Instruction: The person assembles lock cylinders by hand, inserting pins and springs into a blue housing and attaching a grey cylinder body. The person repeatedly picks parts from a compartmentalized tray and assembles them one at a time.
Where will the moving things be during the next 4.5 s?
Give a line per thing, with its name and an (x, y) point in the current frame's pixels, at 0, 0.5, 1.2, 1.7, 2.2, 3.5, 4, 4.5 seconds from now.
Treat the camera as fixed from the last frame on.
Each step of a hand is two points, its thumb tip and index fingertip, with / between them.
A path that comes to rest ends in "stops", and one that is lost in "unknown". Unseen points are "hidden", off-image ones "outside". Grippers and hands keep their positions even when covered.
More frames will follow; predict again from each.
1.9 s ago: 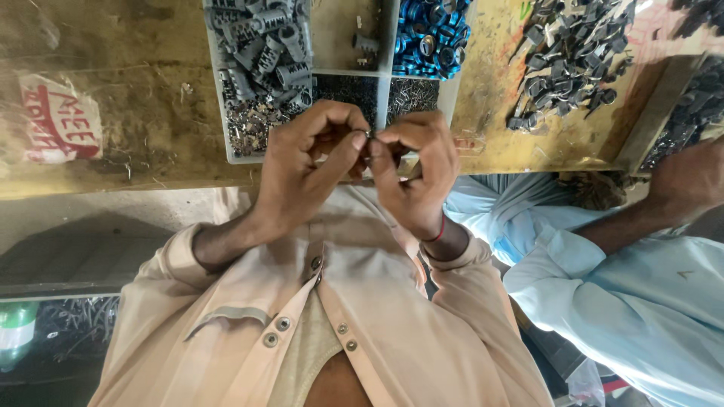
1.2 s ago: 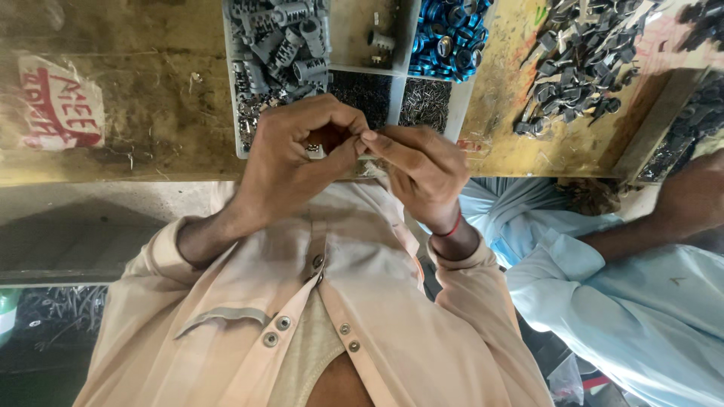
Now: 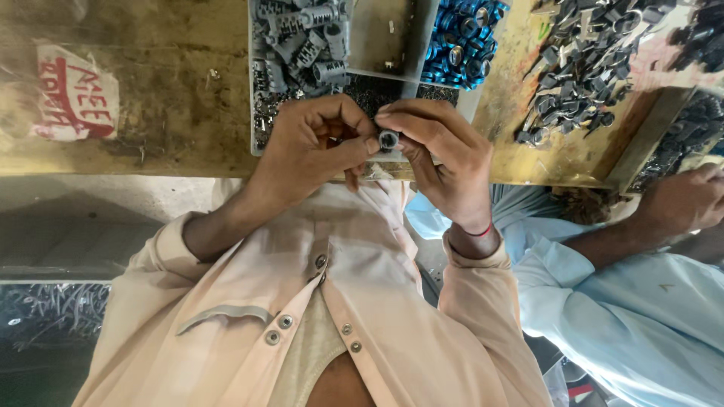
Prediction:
grey lock cylinder: (388, 140) (387, 142) (389, 145) (379, 148) (388, 157) hidden hidden hidden
left hand: (372, 144)/(368, 142) (372, 143)/(362, 143) (377, 151)/(375, 129) (362, 149)/(368, 129) (378, 156)/(385, 138) (389, 161)/(399, 134) (377, 154)/(388, 133) (380, 158)/(392, 136)
right hand: (399, 135)/(392, 117) (406, 139)/(391, 124) (415, 141)/(408, 133) (467, 206)/(456, 192) (379, 169)/(404, 154) (393, 161)/(407, 138) (553, 38)/(574, 20) (540, 12)/(552, 15)

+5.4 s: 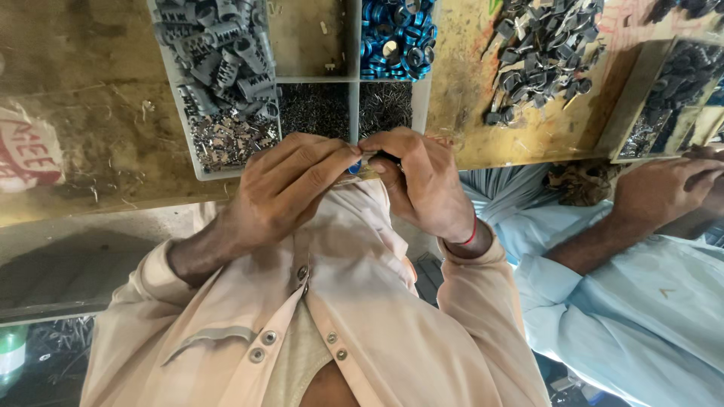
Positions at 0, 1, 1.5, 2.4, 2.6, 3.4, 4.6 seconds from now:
blue lock cap: (354, 167) (420, 97) (457, 57) stops
left hand: (335, 173)/(350, 148) (296, 159)/(290, 140) (258, 164)/(256, 145) (261, 162)/(260, 153) (307, 156)/(308, 145) (326, 151)/(327, 131) (317, 152)/(318, 144)
right hand: (381, 161)/(380, 146) (466, 100)/(486, 56) (320, 139)/(322, 128) (342, 134)/(338, 124) (354, 141)/(349, 141) (352, 141)/(344, 142) (355, 132)/(359, 120)

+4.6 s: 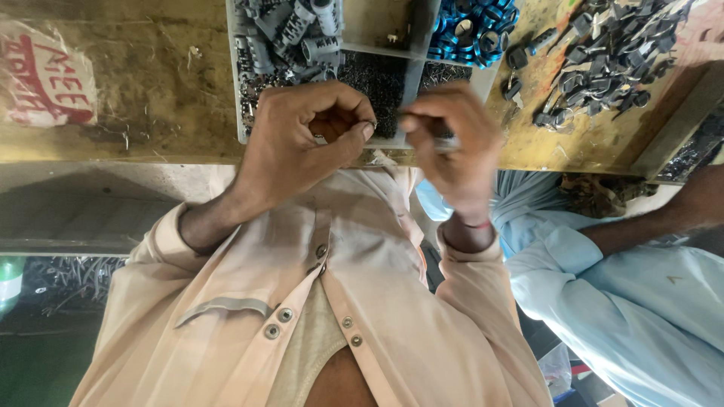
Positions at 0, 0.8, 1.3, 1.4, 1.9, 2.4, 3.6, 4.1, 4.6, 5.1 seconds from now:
tiny metal lock shutter: (372, 125) (374, 136) (384, 147) (385, 147) (382, 144) (383, 143) (373, 157) (375, 135) hidden hidden
left hand: (362, 129)/(365, 121) (367, 137)/(369, 129) (376, 151)/(380, 142) (375, 151)/(380, 143) (375, 145)/(376, 138) (373, 147)/(376, 139) (365, 160)/(370, 152) (369, 143)/(363, 133) (370, 135)/(359, 131) (384, 146)/(383, 126)
right hand: (404, 114)/(413, 102) (443, 121)/(448, 118) (391, 156)/(399, 147) (391, 155)/(398, 146) (390, 151)/(397, 139) (390, 147)/(395, 134) outside (398, 125)/(394, 110) (399, 142)/(386, 120) (378, 145)/(388, 115)

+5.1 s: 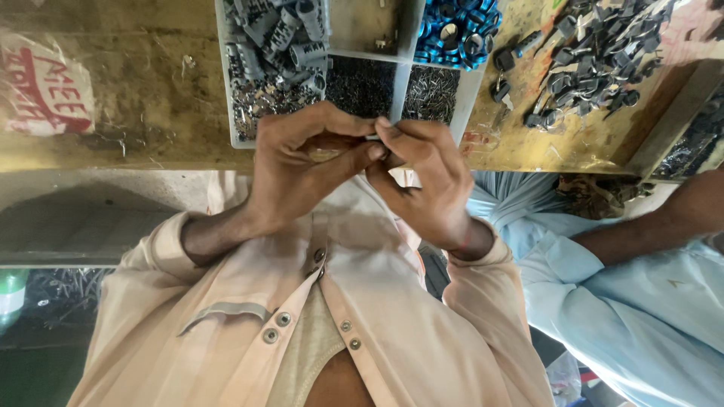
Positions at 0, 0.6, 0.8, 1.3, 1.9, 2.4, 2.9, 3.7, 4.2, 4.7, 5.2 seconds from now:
pair of black-headed keys on a ring: (502, 74) (502, 74) (502, 74) (502, 74) (528, 89) (392, 116) hidden hidden hidden hidden hidden
grey lock cylinder: (372, 137) (382, 142) (385, 144) hidden hidden hidden hidden hidden hidden hidden hidden
blue lock cap: hidden (454, 81) (396, 146) (381, 168) (394, 156) (385, 143) hidden hidden hidden hidden hidden
left hand: (374, 149)/(373, 129) (374, 155)/(383, 149) (371, 166)/(373, 161) (385, 182)/(389, 154) (391, 168)/(394, 136) (377, 153)/(378, 121) (305, 185)/(326, 150) (183, 62)/(191, 49) (181, 51)/(182, 44) (191, 56)/(194, 52) (246, 73)/(241, 49)
right hand: (368, 148)/(377, 118) (470, 68)/(462, 75) (409, 147)/(402, 136) (384, 163)/(400, 136) (521, 100)/(532, 93) (378, 164)/(420, 133) (621, 111)/outside (319, 53)/(314, 0) outside outside (325, 76)/(306, 52)

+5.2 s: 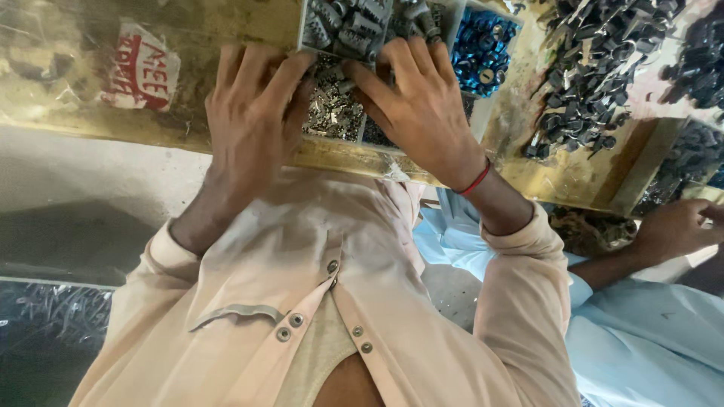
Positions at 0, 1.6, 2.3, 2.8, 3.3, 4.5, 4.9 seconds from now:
grey lock cylinder: hidden hidden hidden (311, 89) (336, 70) hidden hidden
grey lock cylinder: (351, 83) (351, 83) hidden hidden (382, 72) hidden hidden
left hand: (301, 85)/(306, 62) (302, 89)/(309, 61) (306, 86)/(315, 58) (305, 82)/(309, 71) (336, 78)/(329, 30) (261, 85)/(276, 76) (248, 92)/(262, 87)

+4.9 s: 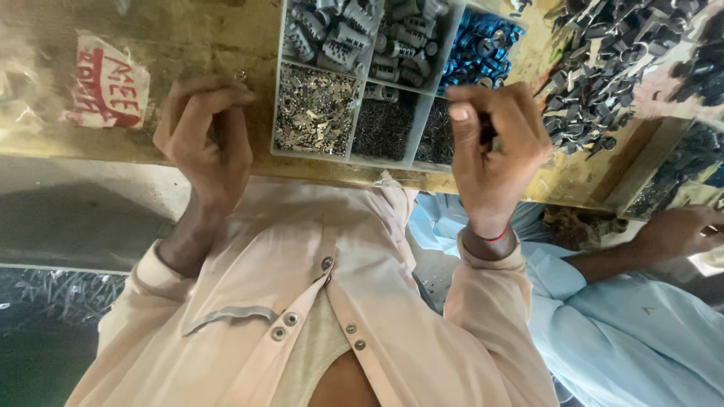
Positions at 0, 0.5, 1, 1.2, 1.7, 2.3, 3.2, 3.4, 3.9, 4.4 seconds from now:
grey lock cylinder: (381, 93) (381, 93) (381, 93) (393, 106) hidden hidden hidden hidden hidden hidden
left hand: (228, 98)/(243, 95) (229, 100)/(245, 98) (209, 105)/(224, 103) (207, 106)/(221, 104) (236, 119)/(244, 109) (229, 106)/(233, 98) (240, 119)/(234, 105) (240, 126)/(243, 110) (237, 120)/(242, 114) (239, 115)/(240, 108)
right hand: (439, 102)/(452, 99) (435, 95)/(447, 87) (392, 104)/(403, 98) (407, 113)/(418, 104) (416, 108)/(414, 106) (337, 162)/(325, 114) (312, 150)/(312, 80) (299, 161)/(311, 93) (291, 151)/(304, 85) (285, 148)/(291, 84)

